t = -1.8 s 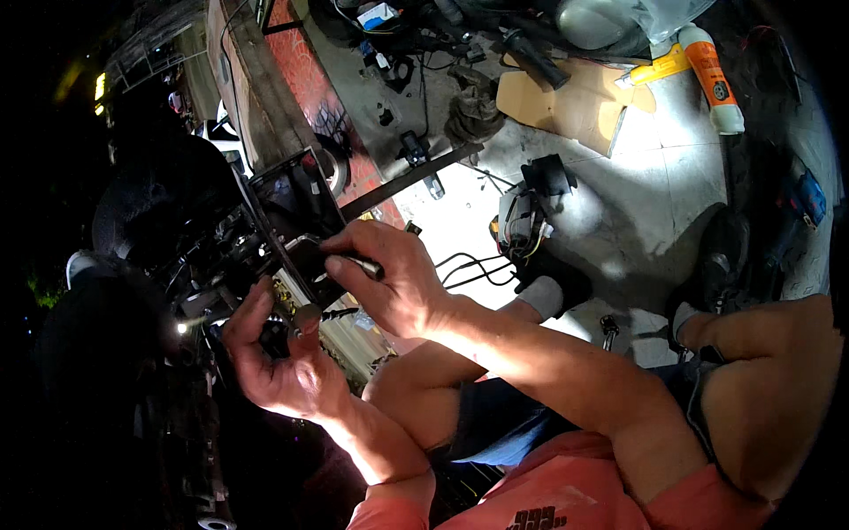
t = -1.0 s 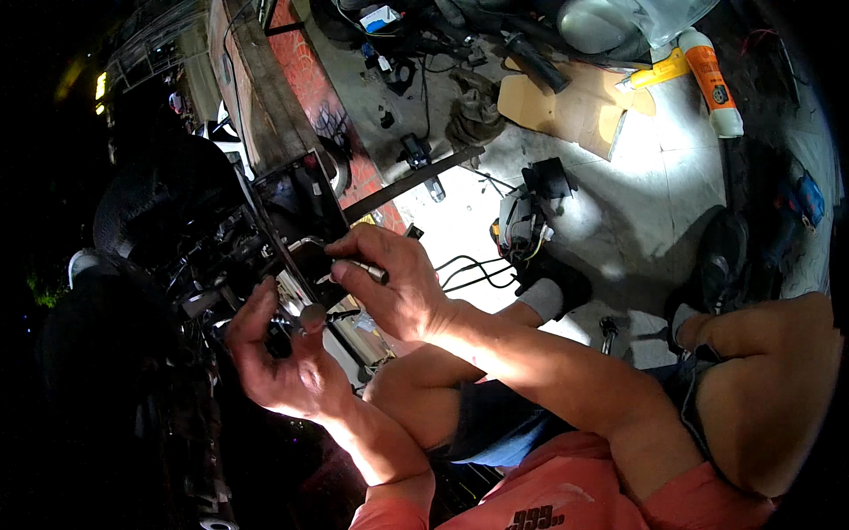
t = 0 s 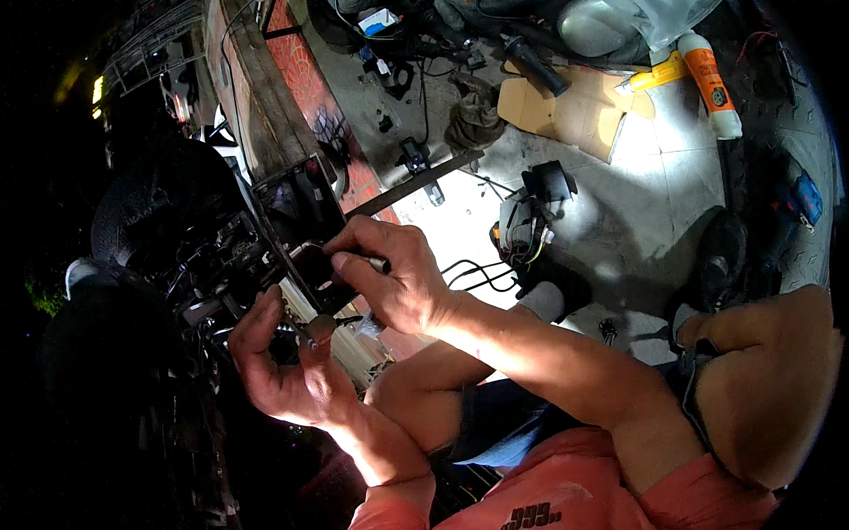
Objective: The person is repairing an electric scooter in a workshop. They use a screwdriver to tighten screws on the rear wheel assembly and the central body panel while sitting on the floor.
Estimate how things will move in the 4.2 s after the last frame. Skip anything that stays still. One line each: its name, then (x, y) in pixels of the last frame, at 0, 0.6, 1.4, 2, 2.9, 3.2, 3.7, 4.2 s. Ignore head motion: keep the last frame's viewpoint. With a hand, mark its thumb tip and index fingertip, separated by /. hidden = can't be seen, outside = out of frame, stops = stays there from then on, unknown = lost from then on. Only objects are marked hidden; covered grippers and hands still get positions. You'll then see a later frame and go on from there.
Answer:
L-shaped socket wrench: (348, 256) (318, 225) (346, 257) (323, 236) (344, 258) (305, 254) (298, 213) hidden
left hand: (320, 319)/(277, 304) (317, 314)/(277, 302) (323, 364)/(323, 332) (287, 336)/(316, 329) (288, 338)/(319, 328) (289, 324)/(314, 328) (305, 320)/(318, 328) (239, 319)/(272, 295)
right hand: (342, 262)/(336, 250) (314, 181)/(326, 199) (342, 257)/(335, 253) (328, 208)/(334, 220) (340, 264)/(339, 261) (326, 235)/(327, 266) (275, 166)/(292, 189) (302, 213)/(325, 215)

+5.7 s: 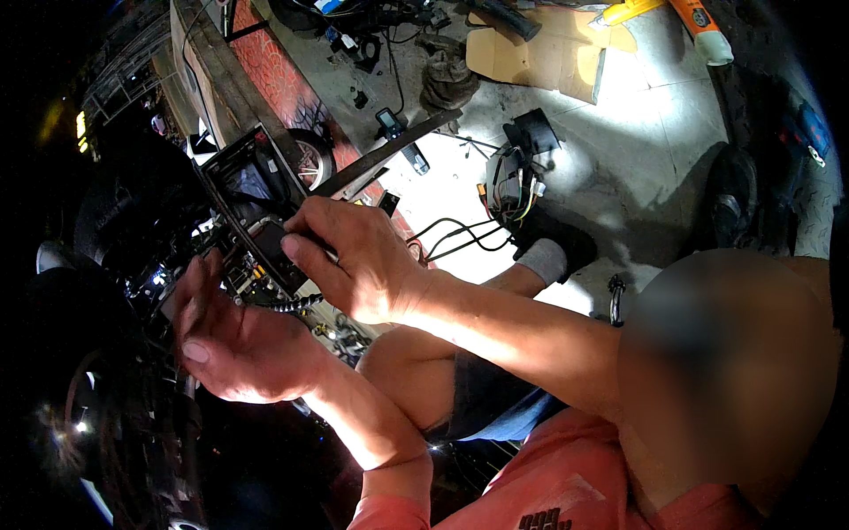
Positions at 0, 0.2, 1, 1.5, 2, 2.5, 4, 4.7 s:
L-shaped socket wrench: (305, 235) (303, 233) hidden hidden hidden (401, 179) hidden hidden
silver hex key: hidden hidden hidden hidden hidden hidden (431, 392) (215, 240)
left hand: (182, 351)/(198, 279) (193, 334)/(217, 271) (253, 243)/(273, 265) (265, 248)/(252, 217) (251, 227)/(248, 207) (286, 160)/(272, 132) (424, 387)/(414, 365) (194, 244)/(193, 249)
right hand: (292, 242)/(302, 234) (290, 236)/(304, 232) (312, 164)/(321, 213) (337, 95)/(309, 117) (303, 67)/(276, 90) (342, 81)/(345, 120) (645, 125)/(583, 139) (247, 268)/(258, 251)

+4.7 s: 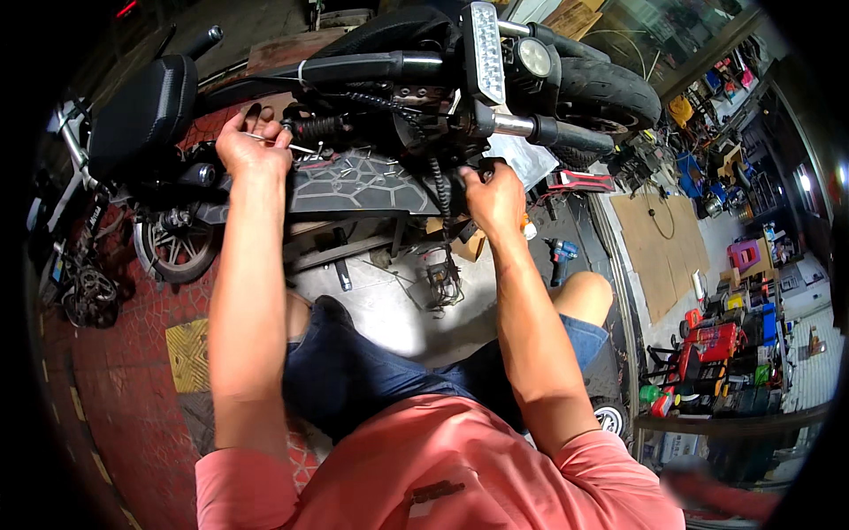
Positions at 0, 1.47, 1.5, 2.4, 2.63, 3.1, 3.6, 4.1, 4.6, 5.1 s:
L-shaped socket wrench: hidden hidden hidden hidden (507, 232) (501, 202) hidden hidden hidden hidden
silver hex key: (276, 142) (329, 70) (340, 62) hidden hidden hidden (355, 161) (357, 108) (363, 130) (364, 142)
black scooter steering column: (312, 73) hidden hidden (560, 94) (569, 114) (580, 129) (581, 55) stops
left hand: (242, 114)/(251, 112) outside outside outside (632, 8)/(616, 3) (597, 25)/(563, 9) (361, 160)/(381, 178) (377, 97)/(386, 101) (374, 116)/(389, 116) (376, 129)/(386, 122)
right hand: (463, 174)/(482, 176) (409, 153)/(462, 179) (419, 155)/(464, 183) (499, 222)/(496, 230) (505, 226)/(497, 238) (510, 195)/(499, 198) (466, 181)/(464, 188) (467, 180)/(461, 181) (462, 179)/(456, 175) (461, 180)/(454, 177)

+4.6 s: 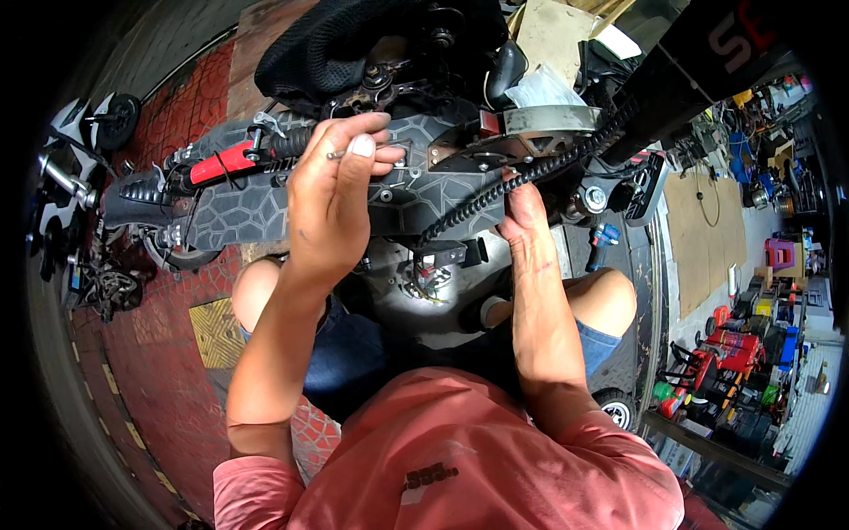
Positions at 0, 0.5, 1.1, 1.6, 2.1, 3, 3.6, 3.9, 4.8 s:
silver hex key: (348, 152) (353, 166) (465, 302) hidden hidden (453, 97) (445, 84) (452, 114) (451, 118)
left hand: (360, 135)/(387, 122) (367, 149)/(385, 129) (458, 288)/(483, 309) (380, 233)/(383, 228) (394, 152)/(386, 150) (442, 71)/(458, 96) (453, 92)/(455, 79) (450, 104)/(469, 105) (450, 116)/(469, 113)
right hand: (497, 169)/(490, 163) (496, 169)/(487, 164) (496, 162)/(481, 151) (496, 168)/(480, 159) (493, 162)/(477, 152) (494, 165)/(481, 157) stops

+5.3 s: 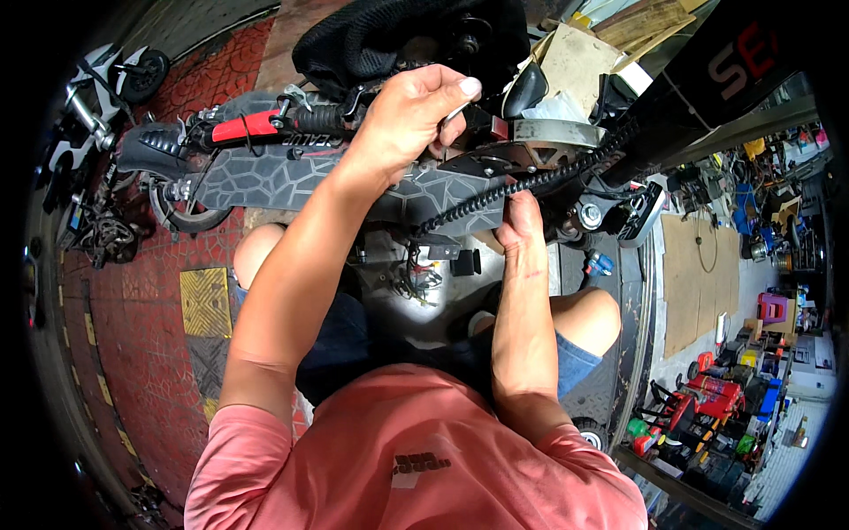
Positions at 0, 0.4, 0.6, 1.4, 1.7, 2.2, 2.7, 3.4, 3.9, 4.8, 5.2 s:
silver hex key: (459, 109) (482, 110) (463, 113) (479, 101) (479, 131) (489, 104) (476, 101) (457, 97) (482, 101) (492, 75) (407, 212)
left hand: (475, 81)/(477, 101) (474, 114)/(493, 111) (477, 120)/(478, 114) (476, 112)/(493, 101) (465, 128)/(485, 138) (485, 112)/(452, 105) (455, 106)/(445, 106) (454, 63)/(463, 105) (469, 99)/(476, 110) (474, 110)/(477, 102) (420, 176)/(419, 185)

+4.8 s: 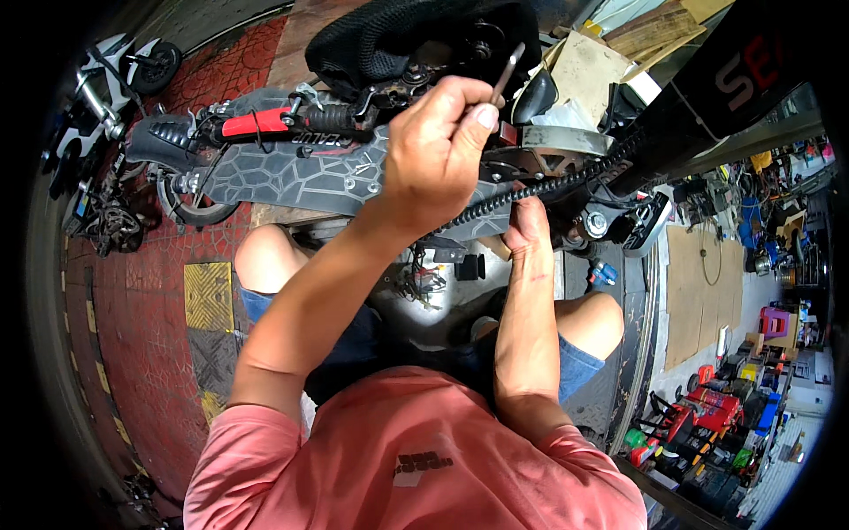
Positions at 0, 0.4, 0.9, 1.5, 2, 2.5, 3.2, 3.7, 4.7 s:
silver hex key: (503, 79) (413, 214) (420, 213) (440, 213) (463, 215) (457, 215) (419, 198) (452, 213) (429, 199)
left hand: (483, 113)/(487, 105) (427, 178)/(426, 187) (432, 181)/(432, 191) (450, 186)/(444, 197) (462, 189)/(463, 206) (460, 184)/(460, 202) (438, 176)/(431, 196) (457, 183)/(459, 200) (418, 233)/(405, 224)

